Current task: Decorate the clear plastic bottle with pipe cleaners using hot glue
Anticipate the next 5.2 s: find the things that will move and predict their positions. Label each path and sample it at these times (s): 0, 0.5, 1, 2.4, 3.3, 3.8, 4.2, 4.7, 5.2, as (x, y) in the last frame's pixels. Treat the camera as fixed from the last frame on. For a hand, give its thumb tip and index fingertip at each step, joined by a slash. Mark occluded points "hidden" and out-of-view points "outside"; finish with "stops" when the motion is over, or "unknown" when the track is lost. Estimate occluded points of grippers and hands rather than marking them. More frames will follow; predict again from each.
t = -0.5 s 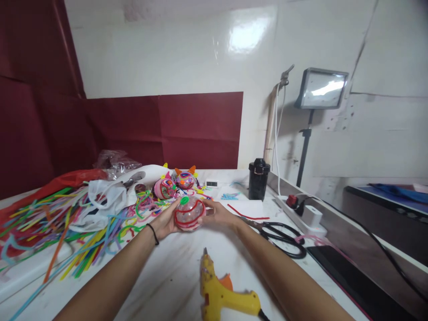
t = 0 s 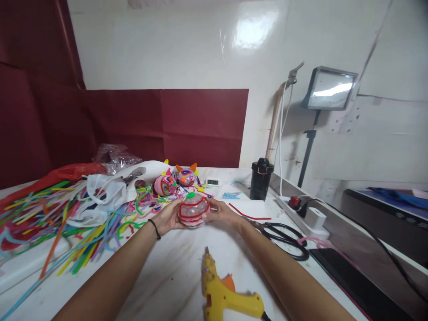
yellow hot glue gun: (221, 294) (221, 294) (221, 294) (221, 294) (202, 270) (194, 246) (190, 242) (187, 242) (185, 243)
left hand: (187, 198)/(194, 203) (185, 201)/(189, 204) (186, 205)/(190, 204) (186, 206)/(185, 196) (188, 207)/(191, 196) (185, 202)/(191, 195) stops
right hand: (201, 217)/(198, 203) (198, 223)/(195, 210) (197, 223)/(195, 211) (228, 288)/(215, 251) (213, 286)/(201, 267) (202, 258)/(195, 245) (198, 254)/(192, 241) (194, 253)/(190, 242) (193, 253)/(191, 245)

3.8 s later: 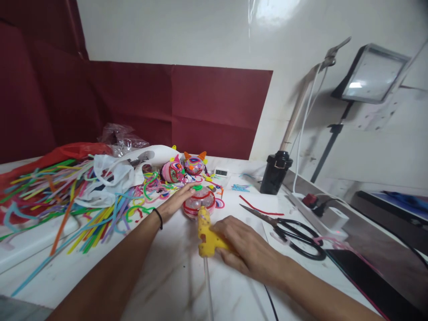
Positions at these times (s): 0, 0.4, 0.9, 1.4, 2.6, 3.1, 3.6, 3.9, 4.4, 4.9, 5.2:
yellow hot glue gun: (209, 237) (205, 233) (201, 233) (199, 233) (205, 235) (201, 233) stops
left hand: (197, 191)/(202, 183) (196, 191)/(202, 184) (195, 193)/(202, 184) (195, 193)/(202, 184) (194, 194)/(195, 198) (193, 193)/(192, 197) stops
right hand: (218, 250)/(210, 237) (214, 246)/(207, 232) (210, 245)/(205, 233) (208, 245)/(206, 236) (214, 248)/(211, 236) (210, 246)/(208, 235) (209, 243)/(207, 233) stops

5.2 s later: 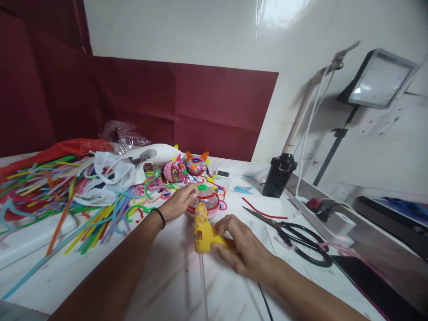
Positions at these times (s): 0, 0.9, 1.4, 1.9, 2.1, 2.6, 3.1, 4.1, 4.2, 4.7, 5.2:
yellow hot glue gun: (205, 234) (209, 234) (223, 236) (226, 270) stops
left hand: (197, 194)/(195, 199) (198, 194)/(195, 198) (197, 193)/(195, 197) (199, 193)/(199, 194) (202, 194)/(202, 192) (203, 195)/(205, 192) (201, 195)/(202, 192) (201, 196)/(203, 197) (201, 196)/(202, 196) (200, 196)/(202, 197) (206, 196)/(201, 194)
right hand: (216, 245)/(220, 239) (222, 246)/(225, 240) (233, 249)/(234, 235) (236, 250)/(229, 238) (220, 204)/(217, 189) (217, 193)/(214, 186) (214, 196)/(211, 187) (212, 195)/(213, 189) stops

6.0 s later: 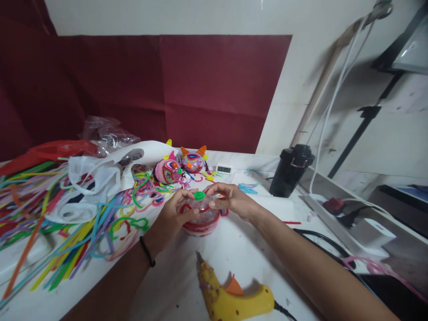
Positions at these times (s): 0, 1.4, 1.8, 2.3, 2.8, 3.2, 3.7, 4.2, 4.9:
left hand: (200, 210)/(193, 201) (194, 204)/(192, 197) (193, 203)/(191, 196) (194, 203)/(194, 196) (196, 206)/(193, 196) (197, 205)/(194, 195) (192, 200)/(193, 193) (186, 196)/(192, 191) (198, 207)/(196, 195)
right hand: (207, 206)/(208, 197) (203, 210)/(207, 197) (202, 210)/(206, 197) (203, 209)/(206, 197) (203, 210)/(206, 197) (207, 201)/(207, 196) (211, 198)/(209, 196) (212, 196)/(210, 193) (209, 231)/(208, 198)

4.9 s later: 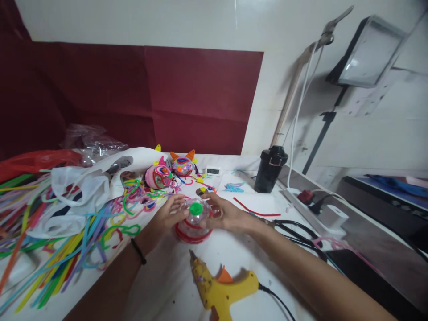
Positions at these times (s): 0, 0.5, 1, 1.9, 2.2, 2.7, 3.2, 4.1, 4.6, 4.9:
clear plastic bottle with green cap and red trim: (194, 222) (192, 213) (194, 214) (191, 213) (192, 212) (191, 212) (192, 212) (183, 207) (181, 206) (180, 205)
left hand: (190, 208)/(188, 198) (189, 211)/(187, 194) (197, 224)/(185, 193) (196, 219)/(182, 190) (196, 215)/(179, 188) (197, 218)/(177, 187) (198, 218)/(177, 187) (186, 206)/(171, 185) (181, 202)/(168, 185) (181, 203)/(169, 186)
right hand: (201, 229)/(199, 200) (198, 228)/(199, 192) (199, 226)/(201, 190) (202, 223)/(203, 191) (203, 219)/(202, 194) (203, 214)/(201, 195) (199, 222)/(200, 194) (213, 199)/(212, 198) unknown

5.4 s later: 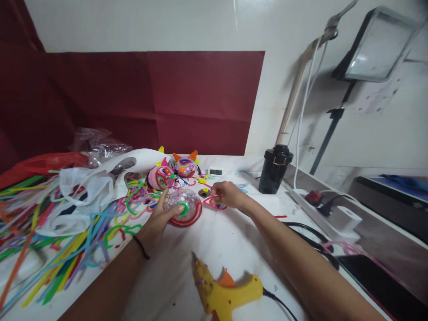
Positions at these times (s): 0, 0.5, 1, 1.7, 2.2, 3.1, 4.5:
pink-edged eye decoration: (215, 202) (207, 197) (198, 196) (198, 197) (198, 197) (197, 196) (189, 202)
left hand: (183, 203)/(171, 186) (187, 205)/(176, 188) (186, 206)/(180, 189) stops
right hand: (206, 199)/(208, 195) (201, 197)/(205, 191) (193, 199)/(192, 190) (193, 198)/(190, 190) (195, 199)/(189, 191) (197, 198)/(198, 192) (191, 198)/(197, 194)

